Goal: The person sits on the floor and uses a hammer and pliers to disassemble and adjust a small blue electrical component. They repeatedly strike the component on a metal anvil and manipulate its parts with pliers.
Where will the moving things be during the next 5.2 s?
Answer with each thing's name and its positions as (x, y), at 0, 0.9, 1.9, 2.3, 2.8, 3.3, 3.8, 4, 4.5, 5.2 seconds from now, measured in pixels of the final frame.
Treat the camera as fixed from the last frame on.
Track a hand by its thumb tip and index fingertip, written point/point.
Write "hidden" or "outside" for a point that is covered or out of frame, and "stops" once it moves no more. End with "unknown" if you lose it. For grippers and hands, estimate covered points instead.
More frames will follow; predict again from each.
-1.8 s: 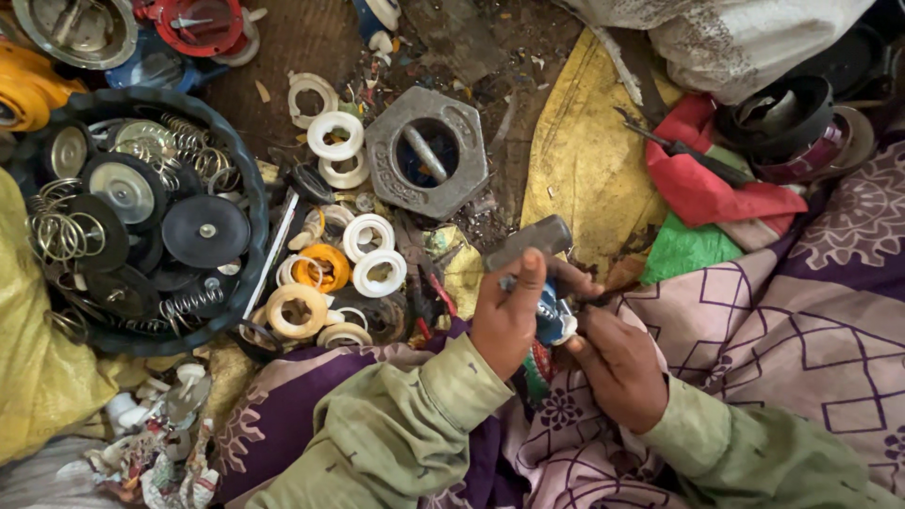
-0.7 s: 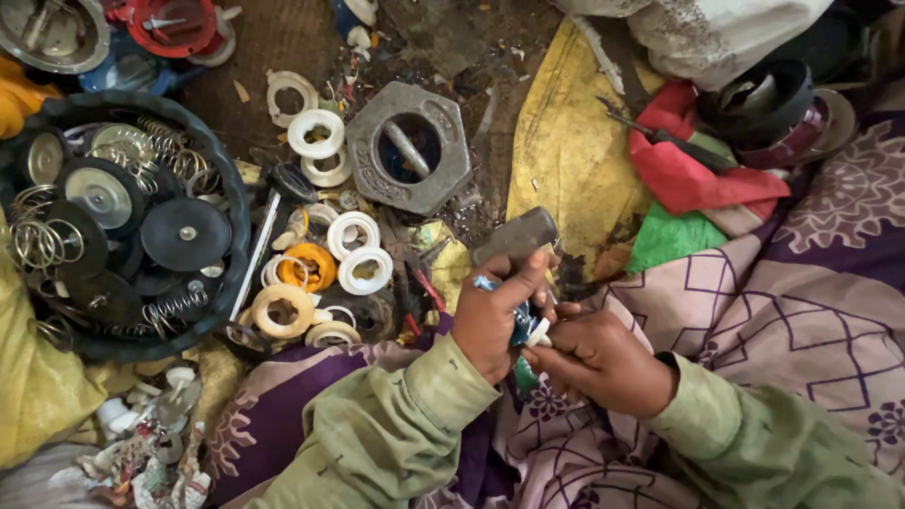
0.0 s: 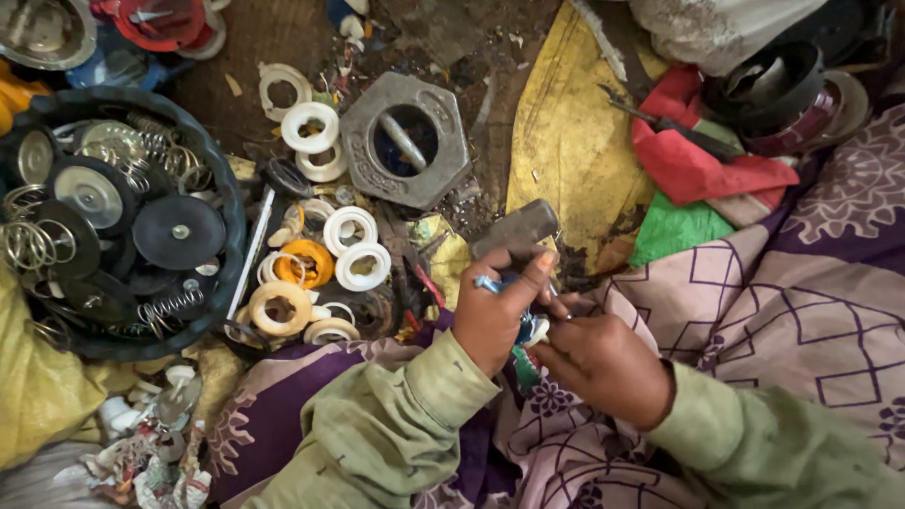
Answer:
small blue and white component: (526, 322) (541, 342) (522, 301) (521, 297) (533, 281) (545, 274) (536, 283) (522, 288) (499, 288) (319, 169)
left hand: (546, 260)/(556, 264) (575, 286)/(605, 292) (510, 253)/(559, 252) (494, 243)/(558, 251) (497, 231)/(554, 242) (501, 235)/(554, 242) (493, 231)/(558, 243) (479, 217)/(560, 249) (457, 202)/(532, 232) (276, 161)/(314, 134)
right hand: (533, 357)/(561, 368) (559, 378)/(552, 390) (550, 334)/(533, 331) (550, 331)/(535, 330) (562, 309)/(536, 313) (585, 286)/(553, 303) (569, 307)/(536, 317) (559, 332)/(532, 334) (540, 363)/(517, 345) (588, 261)/(581, 255)

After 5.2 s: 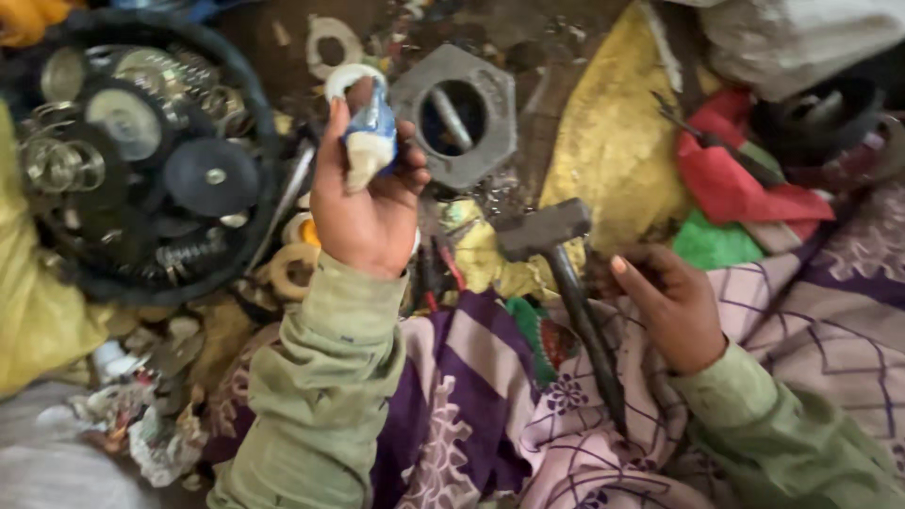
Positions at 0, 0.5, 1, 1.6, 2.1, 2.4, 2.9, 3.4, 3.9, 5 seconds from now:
small blue and white component: (371, 133) (336, 130) (439, 102) (329, 74) (323, 99) (457, 173) (500, 254) (513, 257) (524, 270) (531, 288)
red-handled pliers: hidden hidden hidden hidden (651, 175) (727, 279) (585, 366) (594, 355) (583, 357) (567, 375)
left hand: (329, 118)/(371, 95) (288, 110)/(353, 100) (384, 69)/(452, 84) (260, 59)/(316, 35) (255, 80)/(326, 57) (380, 109)/(489, 136) (453, 191)/(555, 230) (465, 206)/(560, 239) (529, 266)/(559, 255) (550, 269)/(555, 269)
right hand: (621, 265)/(611, 259) (560, 287)/(558, 276) (463, 240)/(461, 227) (468, 251)/(459, 247) (663, 266)/(657, 224) (695, 354)/(675, 315) (612, 420)/(567, 388) (620, 404)/(574, 381) (604, 393)/(573, 386) (565, 402)/(552, 415)

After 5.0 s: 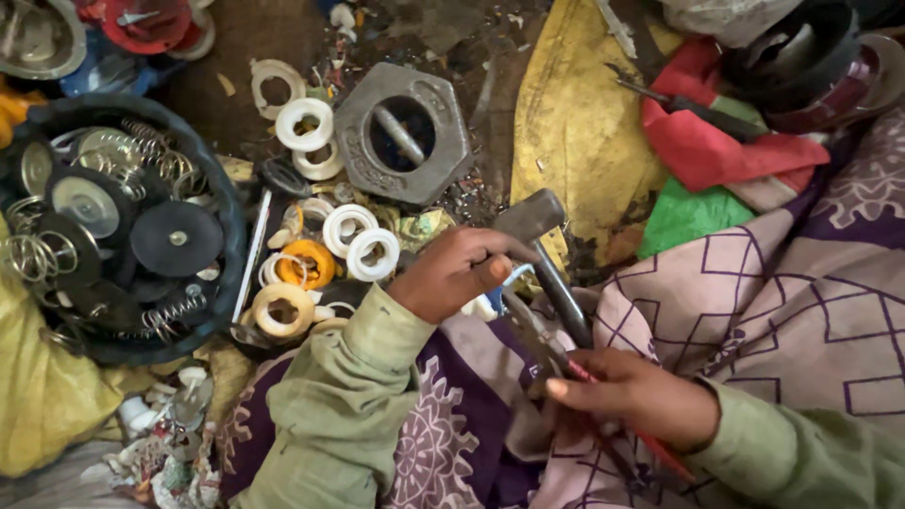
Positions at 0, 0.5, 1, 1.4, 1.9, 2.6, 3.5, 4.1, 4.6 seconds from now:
small blue and white component: (498, 284) (486, 290) (484, 238) (418, 250) (439, 222) (481, 265) (492, 264) (484, 262) (486, 277)
red-handled pliers: (557, 362) (549, 350) (555, 327) (573, 329) (559, 357) (545, 347) (553, 330) (553, 346) (547, 340)
left hand: (503, 265)/(527, 259) (522, 260)/(535, 271) (508, 239)/(520, 226) (399, 215)/(426, 199) (385, 170)/(430, 186) (489, 221)/(507, 214) (491, 217)/(519, 200) (470, 209)/(500, 192) (489, 225)/(514, 209)
right hand: (556, 391)/(550, 404) (547, 398)/(564, 381) (551, 366)/(551, 355) (571, 362)/(535, 356) (568, 385)/(520, 361) (561, 369)/(526, 392) (562, 349)/(563, 381) (557, 367)/(518, 362) (554, 369)/(526, 387)

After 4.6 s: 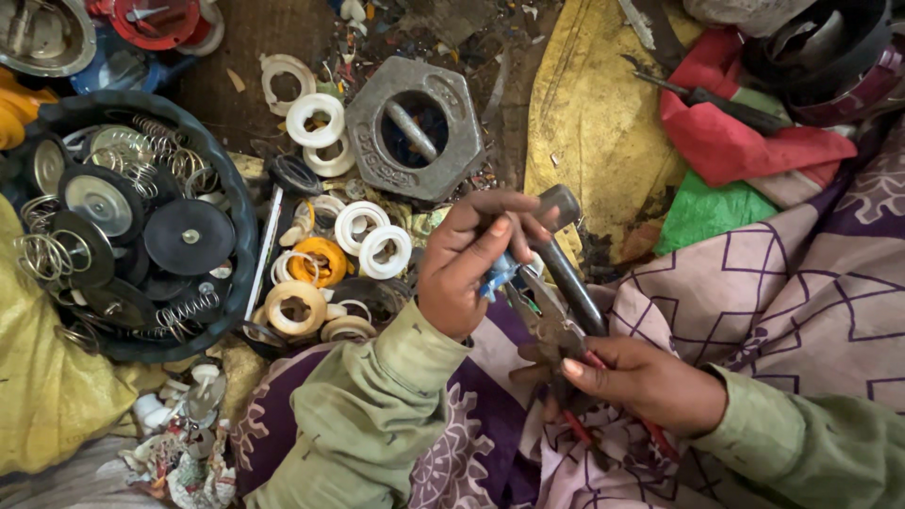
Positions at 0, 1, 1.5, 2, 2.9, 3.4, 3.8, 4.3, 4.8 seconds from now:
small blue and white component: (499, 274) (515, 275) (501, 253) (473, 249) (505, 269) (505, 278) (517, 272) (403, 236) (339, 216)
red-handled pliers: (561, 336) (566, 332) (546, 337) (556, 333) (555, 335) (557, 333) (552, 331) (560, 315) (494, 354)
left hand: (503, 222)/(528, 204) (495, 227)/(510, 209) (470, 209)/(482, 192) (453, 199)/(469, 182) (498, 223)/(523, 210) (499, 226)/(520, 209) (497, 220)/(503, 199) (353, 181)/(379, 169) (227, 188)/(296, 167)
right hand: (568, 366)/(540, 384) (559, 358)/(559, 400) (542, 370)/(564, 396) (555, 373)/(560, 387) (557, 366)/(528, 369) (545, 357)/(551, 391) (536, 353)/(559, 390) (530, 368)/(543, 360) outside/(475, 464)

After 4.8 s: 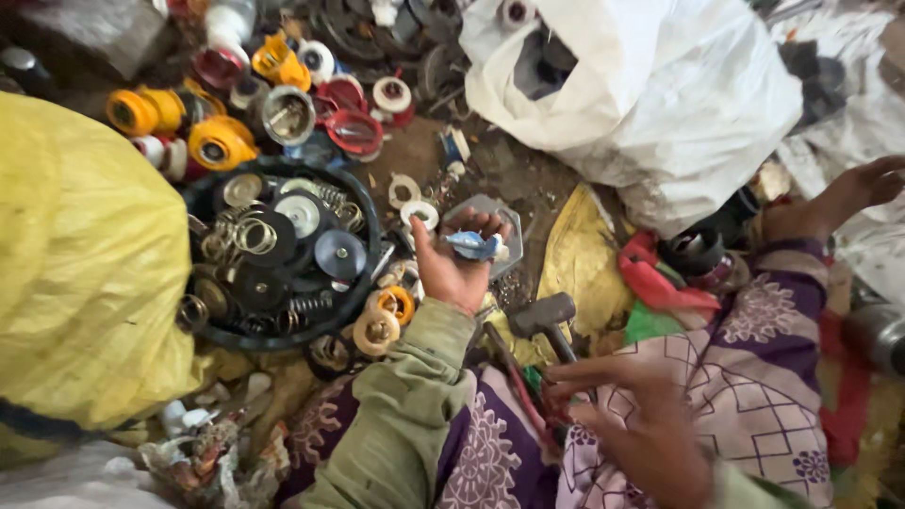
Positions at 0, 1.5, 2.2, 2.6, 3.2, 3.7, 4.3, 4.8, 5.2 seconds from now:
small blue and white component: (474, 246) (413, 263) (421, 240) (449, 231) (483, 248) (488, 260) (493, 258) (497, 264) (506, 269)
hammer with dark handle: (550, 328) (552, 334) (566, 335) (563, 337) (559, 341) (558, 342) (559, 342) (564, 340) (566, 344)
left hand: (408, 218)/(465, 213) (393, 234)/(397, 232) (418, 238)/(411, 236) (460, 243)/(441, 221) (487, 265)/(475, 237) (485, 278)/(470, 258) (491, 268)/(471, 273) (505, 287)/(479, 286) (511, 296)/(479, 272)
right hand: (577, 408)/(574, 364) (597, 438)/(614, 418) (623, 409)/(620, 387) (609, 384)/(602, 390) (572, 374)/(572, 395) (570, 376)/(587, 409) (568, 377)/(581, 408) (565, 376)/(577, 406) (567, 381)/(570, 397)

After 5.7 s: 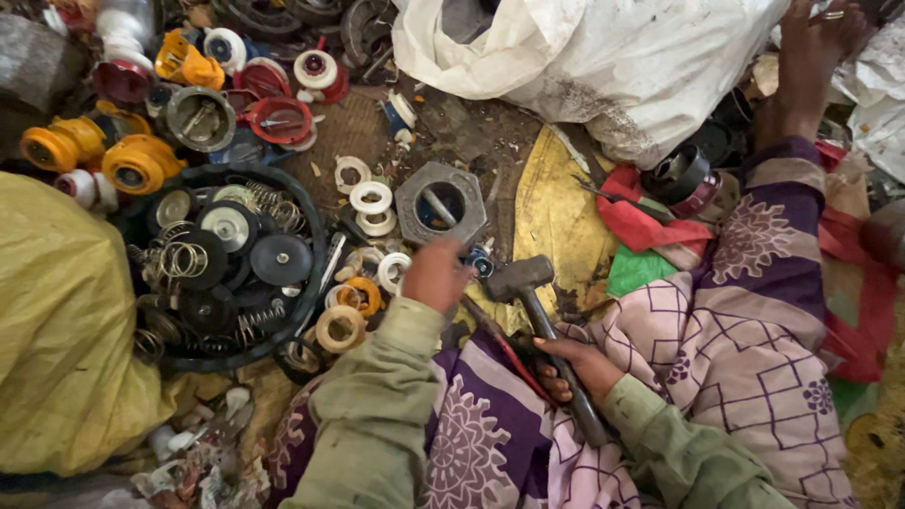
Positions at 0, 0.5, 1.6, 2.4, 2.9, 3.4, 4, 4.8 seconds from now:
small blue and white component: (478, 263) (481, 249) (526, 331) (542, 345) (537, 345) (534, 346) (544, 332) (521, 409)
left hand: (473, 270)/(464, 247) (478, 269)/(482, 264) (524, 299)/(528, 307) (555, 319)/(542, 342) (546, 317)/(539, 341) (543, 316)/(540, 334) (562, 317)/(536, 319) (506, 381)/(504, 377)
right hand: (542, 341)/(541, 357) (540, 346)/(522, 349) (577, 312)/(560, 347) (561, 330)/(559, 351) (569, 326)/(556, 336) (556, 340)/(558, 337) (569, 318)/(552, 344) (539, 389)/(534, 399)

